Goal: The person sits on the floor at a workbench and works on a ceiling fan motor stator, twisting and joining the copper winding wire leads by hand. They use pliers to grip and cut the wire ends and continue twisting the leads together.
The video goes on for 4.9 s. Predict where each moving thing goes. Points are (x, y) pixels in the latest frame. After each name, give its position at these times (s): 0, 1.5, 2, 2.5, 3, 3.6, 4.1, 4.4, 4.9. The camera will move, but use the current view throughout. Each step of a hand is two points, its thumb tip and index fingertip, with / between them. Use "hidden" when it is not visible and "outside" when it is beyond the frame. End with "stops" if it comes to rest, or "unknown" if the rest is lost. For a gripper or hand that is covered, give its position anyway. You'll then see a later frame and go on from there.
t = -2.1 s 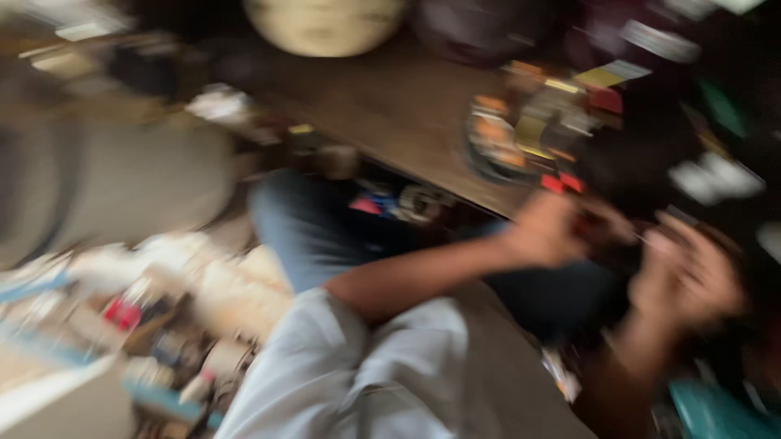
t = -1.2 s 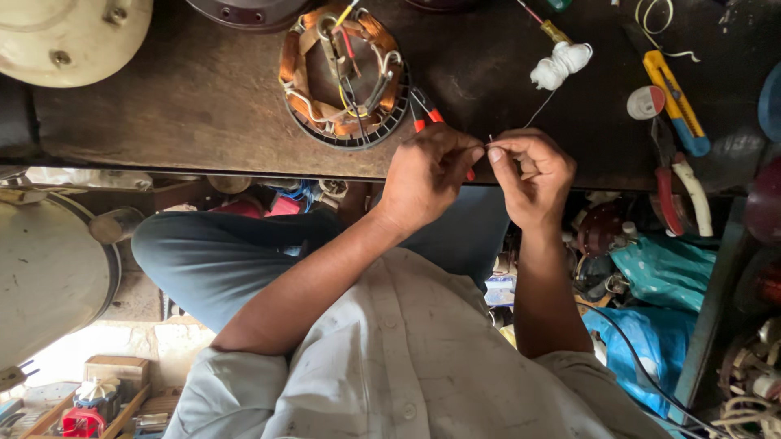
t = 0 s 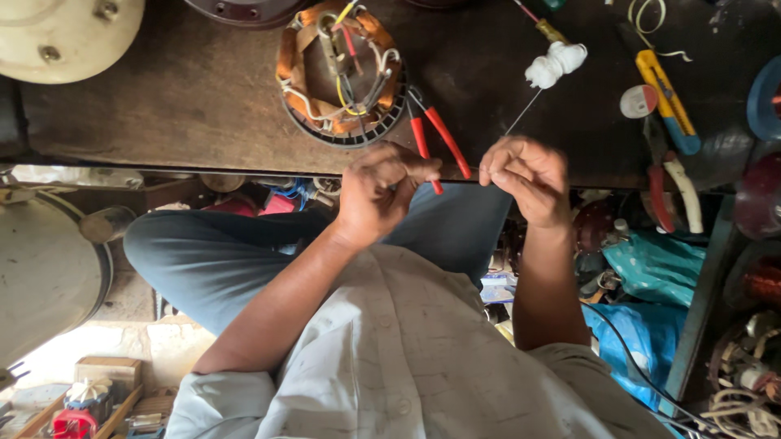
fan motor stator with copper windings: (342, 73) (340, 75) (335, 70) (298, 83) (280, 81) (284, 83) (286, 84) (286, 87) (280, 76)
thin copper wire needle: (461, 182) (497, 75) hidden hidden hidden hidden hidden hidden hidden
left hand: (415, 173)/(435, 165) (391, 164)/(289, 78) (386, 130)/(299, 55) (379, 158)/(218, 73) (327, 128)/(238, 37) (332, 122)/(261, 48) (337, 117)/(271, 50) (338, 117)/(272, 52) (339, 118)/(253, 43)
right hand: (498, 173)/(499, 170) (509, 104)/(520, 98) (445, 69)/(451, 52) (398, 3)/outside (359, 100)/(362, 87) (358, 112)/(354, 93) (357, 110)/(352, 92) (370, 108)/(357, 87) (360, 107)/(352, 87)

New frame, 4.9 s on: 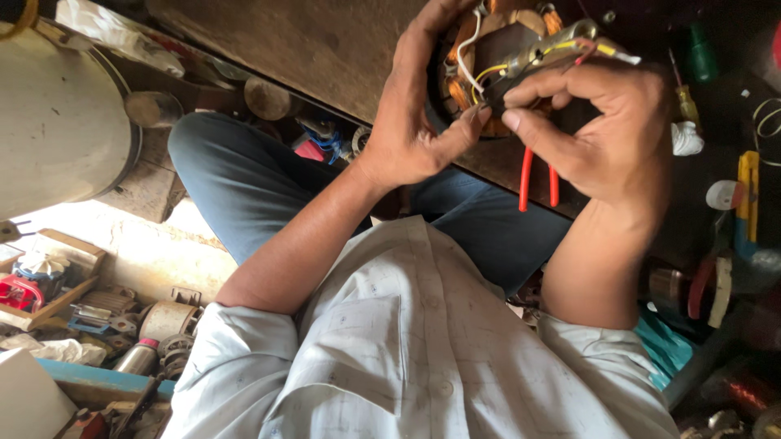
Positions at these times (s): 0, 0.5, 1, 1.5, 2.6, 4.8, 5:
fan motor stator with copper windings: (500, 63) (498, 66) (500, 69) (497, 76) (494, 103) (513, 99) (513, 98)
ball of white thread: (685, 139) (685, 139) (685, 139) (685, 139) (685, 139) (651, 152) (650, 153)
thin copper wire needle: hidden hidden hidden hidden (562, 144) (510, 180) (507, 169)
left hand: (482, 114)/(448, 9) (474, 121)/(479, 56) (489, 122)/(486, 97) (482, 117)/(480, 97) (465, 105)/(478, 96) (499, 106)/(492, 94) (502, 104)/(494, 95)
right hand: (516, 115)/(523, 94) (513, 114)/(521, 97) (521, 111)/(533, 100) (525, 109)/(529, 87) (572, 156)/(573, 151) (552, 221)/(545, 222) (543, 206)/(527, 204)

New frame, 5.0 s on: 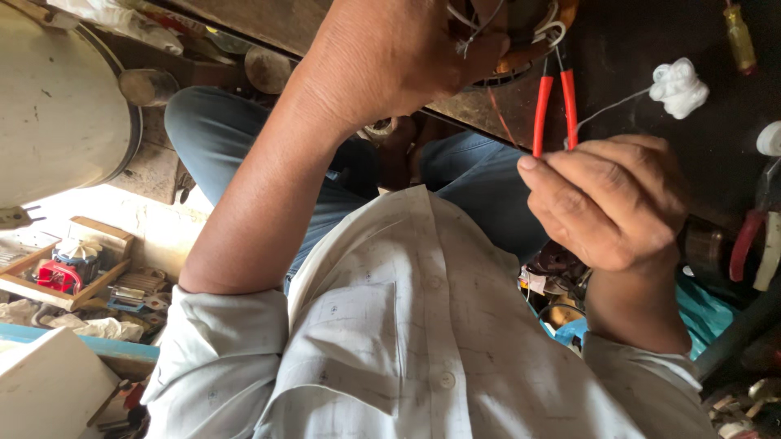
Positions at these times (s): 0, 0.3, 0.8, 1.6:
fan motor stator with copper windings: (506, 29) (506, 27) (514, 22) outside
ball of white thread: (679, 88) (678, 86) (698, 87) (698, 87)
thin copper wire needle: (502, 116) (504, 111) (519, 104) hidden
left hand: (494, 38)/(484, 28) (489, 37)/(482, 30) (496, 47)/(494, 27) (491, 56)/(498, 22)
right hand: (544, 156)/(524, 154) (552, 149)/(523, 142) (548, 138)/(544, 118) (579, 20)/outside

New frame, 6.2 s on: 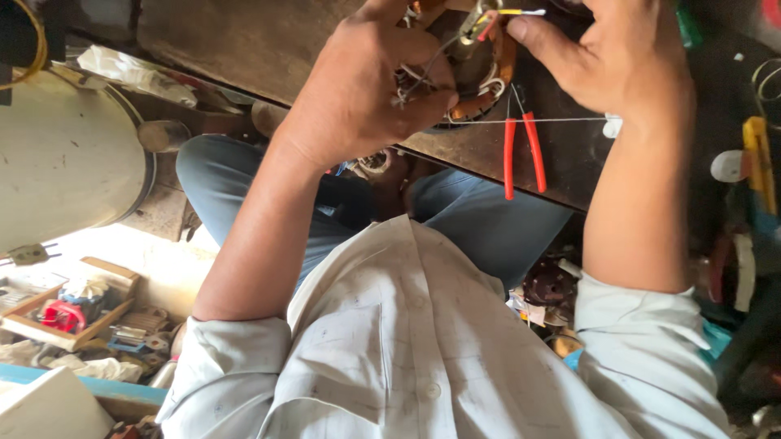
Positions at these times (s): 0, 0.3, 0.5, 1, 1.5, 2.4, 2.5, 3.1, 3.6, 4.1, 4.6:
fan motor stator with copper windings: (456, 59) (461, 61) (459, 62) (467, 56) (473, 52) (465, 70) (467, 68) (471, 45) (462, 44) (469, 53) (452, 49)
ball of white thread: (613, 126) (613, 126) hidden hidden hidden (617, 111) (624, 106) (550, 89) stops
thin copper wire needle: hidden hidden (538, 27) (583, 54) hidden hidden hidden hidden hidden hidden hidden
left hand: (439, 108)/(443, 83) (443, 99)/(433, 83) (441, 94)/(433, 81) (455, 94)/(441, 79) (458, 96)/(438, 78) (448, 95)/(440, 80) (449, 94)/(443, 78) (450, 96)/(444, 77) (451, 103)/(456, 80) (454, 100)/(449, 80) (427, 120)/(431, 78)
right hand: (531, 35)/(562, 2) (537, 36)/(554, 8) (508, 65)/(525, 49) (510, 51)/(539, 33) (561, 115)/(582, 85) (600, 119)/(637, 94) (611, 105)/(641, 87) (591, 97)/(609, 71) (480, 69)/(486, 62) (506, 79)/(521, 74) (471, 128)/(495, 117)

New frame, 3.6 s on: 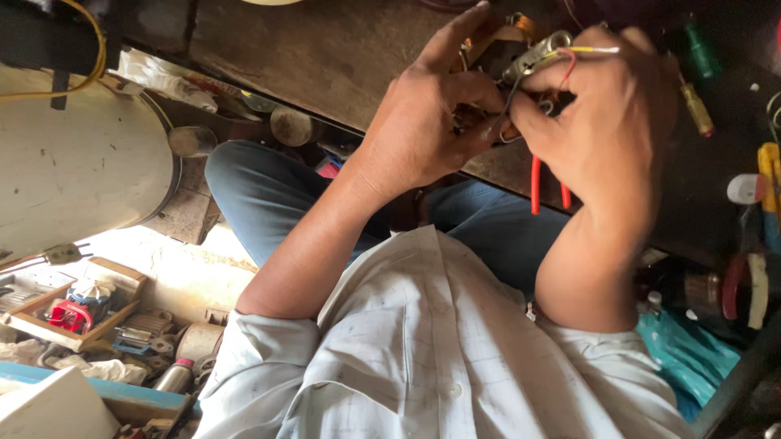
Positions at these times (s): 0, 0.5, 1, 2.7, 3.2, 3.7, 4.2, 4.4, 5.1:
fan motor stator with copper windings: (503, 73) (510, 82) (501, 80) (469, 75) (501, 68) stops
left hand: (493, 128)/(500, 108) (497, 126)/(496, 109) (478, 146)/(486, 109) (444, 128)/(439, 108) (444, 148)/(439, 145) (460, 146)/(453, 140) (456, 172)/(475, 142) (453, 180)/(484, 145) (457, 161)/(483, 132)
right hand: (524, 99)/(531, 93) (548, 109)/(562, 104) (517, 154)/(538, 144) unknown

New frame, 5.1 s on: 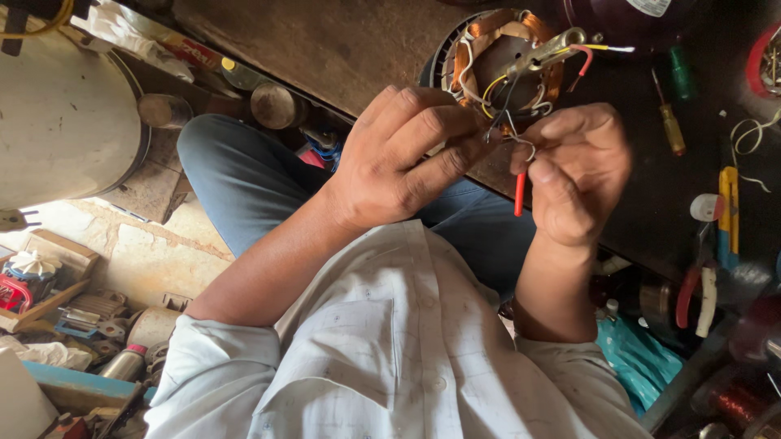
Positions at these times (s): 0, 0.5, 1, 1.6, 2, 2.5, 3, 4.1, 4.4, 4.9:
fan motor stator with copper windings: (503, 68) (503, 68) (503, 68) (503, 68) (503, 68) (503, 68) (503, 68) (507, 82) (511, 83) hidden
left hand: (458, 160)/(490, 132) (456, 165)/(489, 137) (453, 152)/(486, 127) (466, 144)/(482, 128) (461, 129)/(484, 118) (476, 138)/(489, 127) (475, 134)/(498, 113) (492, 117)/(501, 93) (490, 117)/(497, 100) unknown
right hand: (539, 163)/(555, 128) (530, 145)/(535, 141) (530, 154)/(546, 124) (515, 155)/(531, 125) (507, 145)/(551, 104) (512, 146)/(556, 105) (539, 133)/(552, 126) (593, 142)/(632, 104) (593, 147)/(635, 113) (615, 132)/(650, 98)

